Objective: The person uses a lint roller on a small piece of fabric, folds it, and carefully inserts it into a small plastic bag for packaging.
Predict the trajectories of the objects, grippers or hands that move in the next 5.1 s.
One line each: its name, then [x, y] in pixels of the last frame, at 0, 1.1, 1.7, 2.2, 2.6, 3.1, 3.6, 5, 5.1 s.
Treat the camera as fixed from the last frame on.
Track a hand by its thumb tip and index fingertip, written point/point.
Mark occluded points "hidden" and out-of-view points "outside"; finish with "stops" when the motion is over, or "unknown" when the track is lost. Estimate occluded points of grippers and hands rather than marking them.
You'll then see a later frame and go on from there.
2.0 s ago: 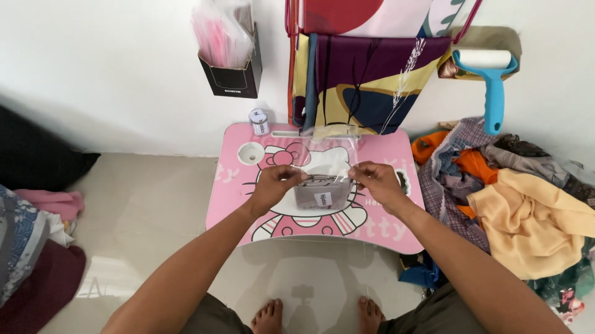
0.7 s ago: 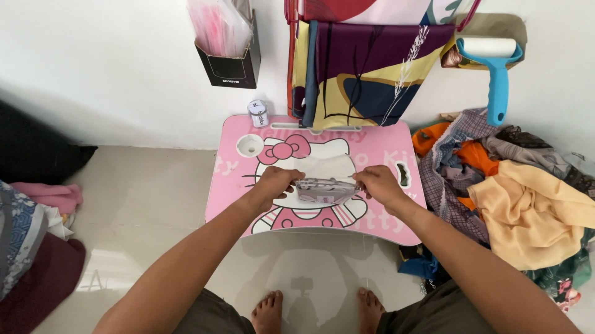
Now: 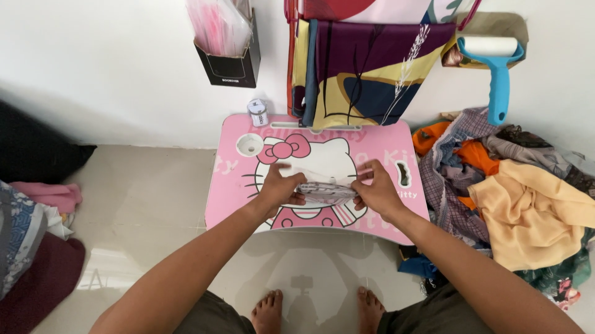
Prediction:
left hand: [303, 180]/[290, 170] [305, 168]/[304, 174] [310, 178]/[303, 183] [311, 192]/[298, 191] [312, 175]/[303, 161] [323, 187]/[323, 165] stops
right hand: [356, 183]/[360, 172] [343, 174]/[344, 172] [330, 179]/[348, 161] [337, 190]/[342, 168] [343, 181]/[347, 159] [325, 177]/[329, 162] stops

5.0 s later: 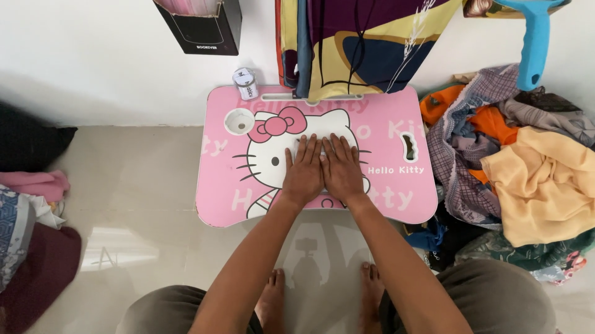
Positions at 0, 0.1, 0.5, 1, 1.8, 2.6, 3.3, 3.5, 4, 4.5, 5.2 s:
folded gray fabric in clear labeled bag: [322, 164] [322, 165] [322, 162] [322, 164] [322, 170] [340, 145] outside outside outside outside outside
peach cloth: [545, 186] [545, 186] [545, 186] [545, 186] [545, 186] [545, 186] [545, 186] [545, 186] [545, 186] [545, 186] outside
right hand: [320, 157]/[324, 140] [320, 157]/[324, 140] [319, 158]/[324, 141] [320, 158]/[324, 141] [327, 162]/[355, 136] [348, 128]/[359, 120] outside outside outside [587, 328]/outside outside

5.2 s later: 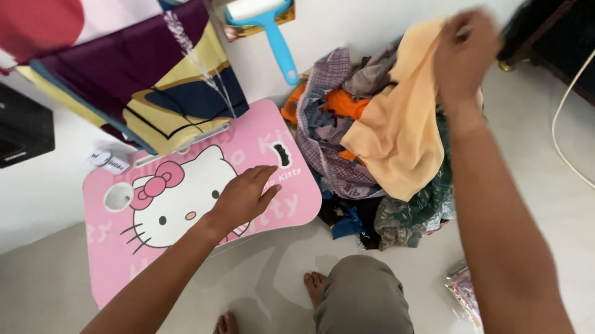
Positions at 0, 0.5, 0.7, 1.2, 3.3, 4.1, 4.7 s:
peach cloth: [404, 121] [359, 144] stops
purple plaid cloth: [327, 130] [327, 130] [321, 124] [332, 95] [241, 177] stops
gray scarf with dark patterned border: [372, 72] [372, 72] [372, 72] hidden [366, 143] [201, 250] [225, 232]
left hand: [276, 188]/[274, 168] [285, 208]/[288, 186] [283, 193]/[283, 173] [272, 179]/[266, 154] [264, 234]/[269, 209] [127, 198]/[153, 194] [138, 198]/[144, 196]
right hand: [452, 21]/[454, 29] [352, 110]/[353, 113] [296, 129]/[314, 130] [356, 44]/[356, 61] [239, 63]/[204, 66] [150, 224]/[145, 224] [184, 163]/[186, 167]

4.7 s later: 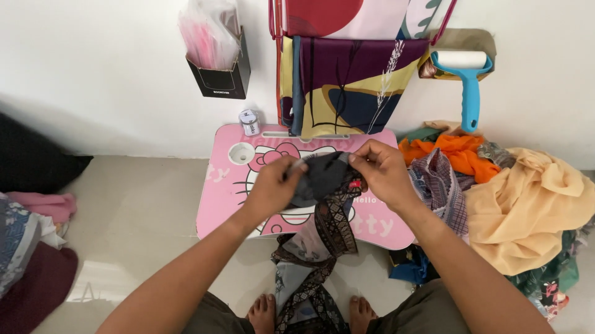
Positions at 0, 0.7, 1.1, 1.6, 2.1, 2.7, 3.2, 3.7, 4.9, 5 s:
gray scarf with dark patterned border: [318, 227] [296, 245] [310, 239] [309, 226] [312, 232] [312, 235] [317, 236] [314, 233] [331, 222] [326, 223]
left hand: [303, 169]/[304, 169] [281, 175]/[286, 182] [312, 199]/[304, 174] [291, 156]/[307, 165] [306, 179]/[315, 185] [331, 195]/[319, 171] [304, 169]/[314, 177] [305, 170]/[312, 173] [283, 173]/[294, 166] [291, 176]/[303, 169]
right hand: [350, 159]/[351, 162] [304, 201]/[305, 196] [336, 174]/[339, 187] [344, 172]/[353, 180] [337, 181]/[344, 179] [342, 173]/[339, 180] [339, 167]/[344, 192] [340, 172]/[335, 181] [399, 142]/[393, 140] [369, 156]/[363, 150]

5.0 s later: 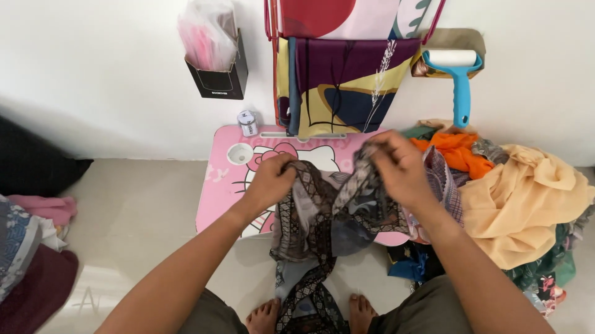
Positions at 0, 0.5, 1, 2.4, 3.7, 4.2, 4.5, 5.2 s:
gray scarf with dark patterned border: [325, 218] [317, 227] [350, 214] [324, 221] [314, 232] [315, 239] stops
left hand: [291, 172]/[302, 165] [297, 188]/[304, 185] [323, 213]/[322, 217] [351, 201]/[324, 188] [312, 199]/[314, 186] [314, 191]/[324, 189] [305, 194]/[308, 181] [310, 197]/[323, 198]
right hand: [366, 150]/[360, 144] [331, 183]/[332, 180] [414, 123]/[416, 127] [359, 140]/[358, 147] [339, 175]/[339, 163] [335, 197]/[329, 186] [343, 187]/[336, 174] [345, 203]/[320, 170]

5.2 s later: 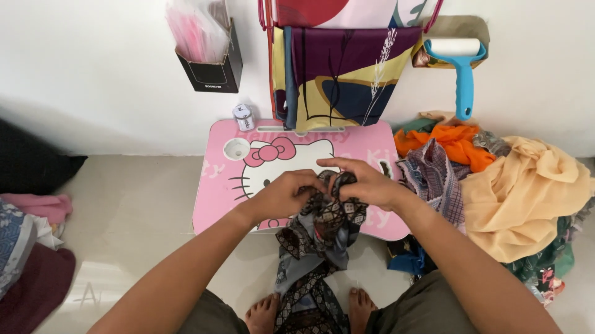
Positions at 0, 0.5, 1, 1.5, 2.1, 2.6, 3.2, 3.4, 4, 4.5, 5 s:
left hand: [309, 191]/[323, 193] [315, 193]/[322, 197] [316, 204]/[303, 204] [309, 197]/[305, 189] [314, 201]/[315, 193] [315, 192]/[316, 186] [320, 192]/[315, 187] [322, 192]/[316, 188] [319, 191]/[318, 185] [318, 190]/[316, 184] [321, 195]/[321, 187]
right hand: [345, 198]/[319, 164] [338, 186]/[330, 179] [352, 173]/[346, 163] [362, 171]/[358, 157] [325, 199]/[327, 189] [330, 192]/[331, 182] [331, 184]/[334, 179] [332, 186]/[332, 181] [330, 186]/[334, 183] [330, 186]/[339, 182] [328, 187]/[329, 179]

